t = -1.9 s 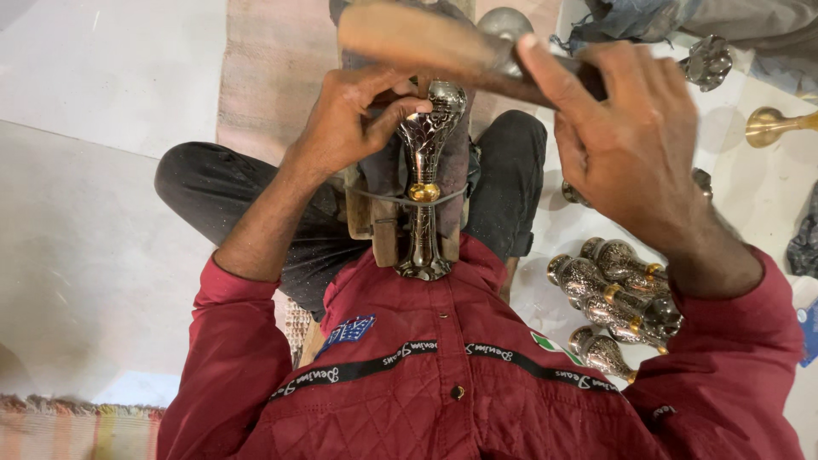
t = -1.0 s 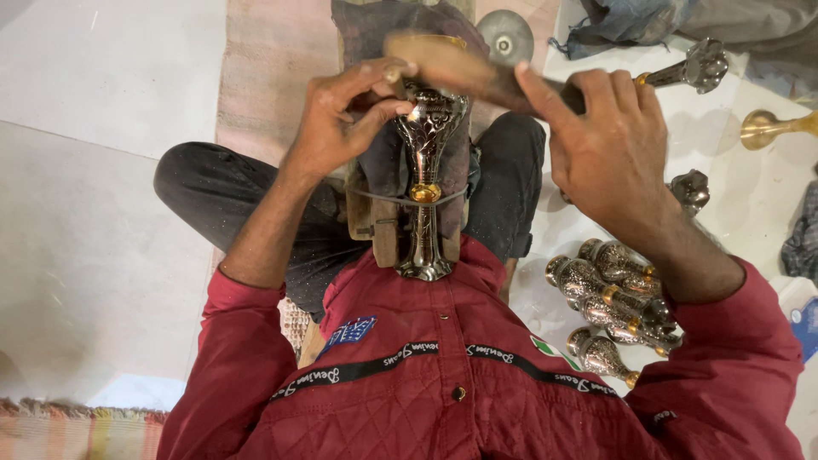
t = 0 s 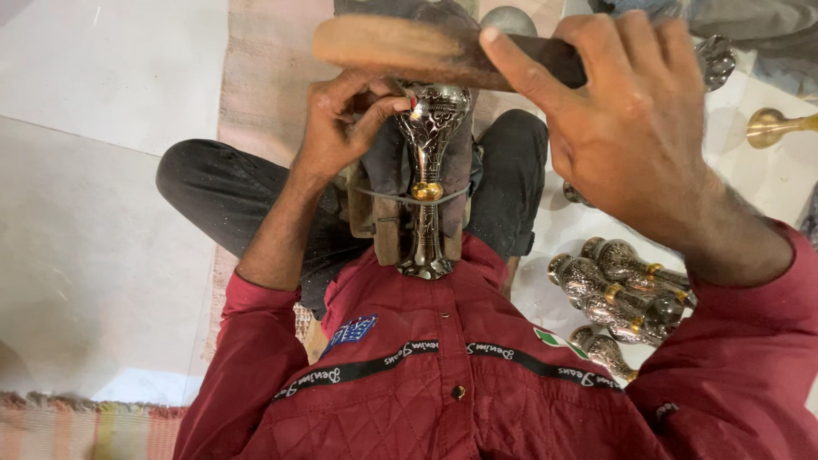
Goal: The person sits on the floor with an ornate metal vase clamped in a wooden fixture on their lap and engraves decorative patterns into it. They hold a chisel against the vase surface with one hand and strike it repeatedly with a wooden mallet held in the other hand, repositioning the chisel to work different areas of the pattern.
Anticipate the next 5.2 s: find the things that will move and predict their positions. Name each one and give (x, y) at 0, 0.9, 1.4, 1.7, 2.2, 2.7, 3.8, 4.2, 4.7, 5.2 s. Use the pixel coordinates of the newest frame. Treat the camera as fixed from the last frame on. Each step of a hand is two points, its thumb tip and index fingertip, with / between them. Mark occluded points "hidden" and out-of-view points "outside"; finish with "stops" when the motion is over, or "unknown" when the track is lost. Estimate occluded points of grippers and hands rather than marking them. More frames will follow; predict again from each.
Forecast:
flat wooden mallet: (450, 54) (485, 86) (500, 36) (453, 26) (372, 10) (423, 21) (512, 51) (524, 97) (534, 123) (530, 123)
small chisel with red wrap: (405, 95) (346, 89) (325, 91) (301, 121) (315, 116) (317, 113) (378, 80) (464, 72) (463, 91) (463, 95)
left hand: (398, 98)/(397, 78) (365, 102)/(338, 54) (344, 105)/(313, 63) (320, 126)/(290, 90) (336, 120)/(304, 82) (337, 118)/(305, 79) (392, 94)/(383, 66) (458, 99)/(486, 54) (450, 109)/(482, 84) (450, 113)/(482, 93)
right hand: (555, 100)/(504, 48) (499, 161)/(511, 108) (452, 73)/(459, 84) (410, 54)/(410, 49) (373, 62)/(405, 35) (398, 64)/(417, 54) (486, 97)/(498, 80) (517, 160)/(534, 130) (518, 170)/(528, 134) (522, 169)/(543, 120)

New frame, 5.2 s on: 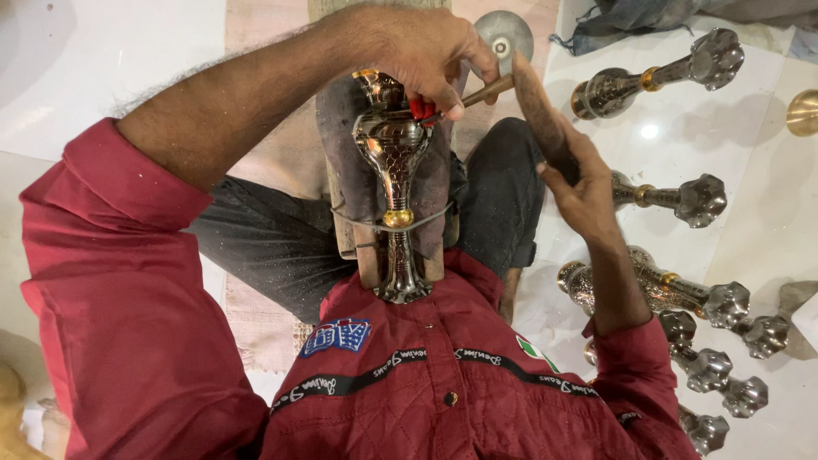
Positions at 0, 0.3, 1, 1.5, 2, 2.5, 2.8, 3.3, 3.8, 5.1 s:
flat wooden mallet: (544, 121) (579, 99) (553, 99) (571, 98) (612, 75) (622, 84) (593, 83) (597, 81) (638, 55) (581, 57)
small chisel with red wrap: (469, 100) (470, 94) (469, 87) (469, 85) (470, 86) (470, 83) (473, 83) (472, 82) (473, 83) (466, 78)
left hand: (456, 119)/(489, 97) (458, 115)/(491, 67) (453, 109)/(485, 79) (451, 108)/(478, 80) (458, 112)/(494, 78) (453, 107)/(496, 74) (457, 106)/(497, 76) (455, 109)/(496, 73) (458, 110)/(500, 71) (455, 109)/(486, 72)
right hand: (539, 170)/(557, 118) (554, 150)/(578, 100) (555, 147)/(574, 87) (572, 147)/(593, 90) (573, 135)/(606, 78) (591, 137)/(626, 75) (604, 134)/(623, 72) (608, 139)/(628, 71) (612, 110)/(657, 46) (654, 112)/(622, 46)

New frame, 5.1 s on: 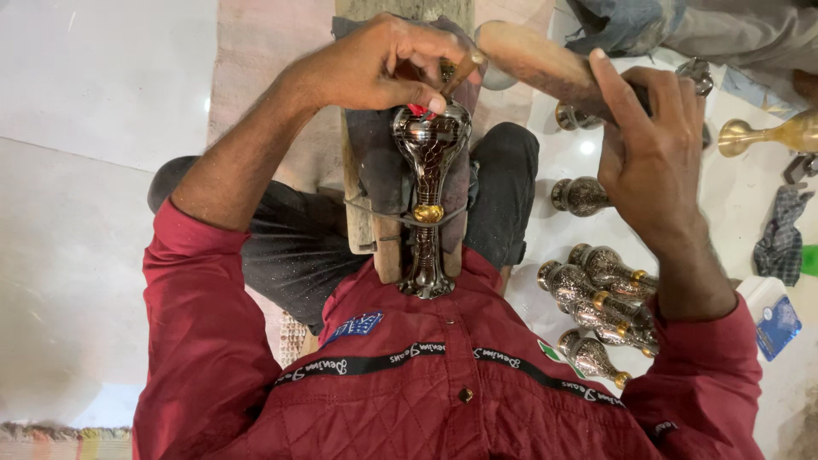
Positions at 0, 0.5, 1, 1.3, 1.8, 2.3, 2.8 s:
flat wooden mallet: (560, 73) (626, 52) (617, 41) (565, 99) (539, 135) (489, 136) (496, 115)
small chisel with red wrap: (454, 82) (450, 82) (448, 85) (430, 49) (461, 76) (428, 95) (429, 98)
left hand: (441, 111)/(474, 78) (429, 105)/(433, 97) (434, 111)/(465, 79) (434, 76)/(452, 20) (455, 100)/(484, 55) (416, 117)/(443, 85) (417, 118)/(436, 97)
right hand: (618, 128)/(599, 65) (610, 99)/(643, 29) (618, 98)/(619, 56) (582, 148)/(597, 91) (524, 183)/(533, 145) (480, 185)/(493, 144) (488, 161)/(504, 102)

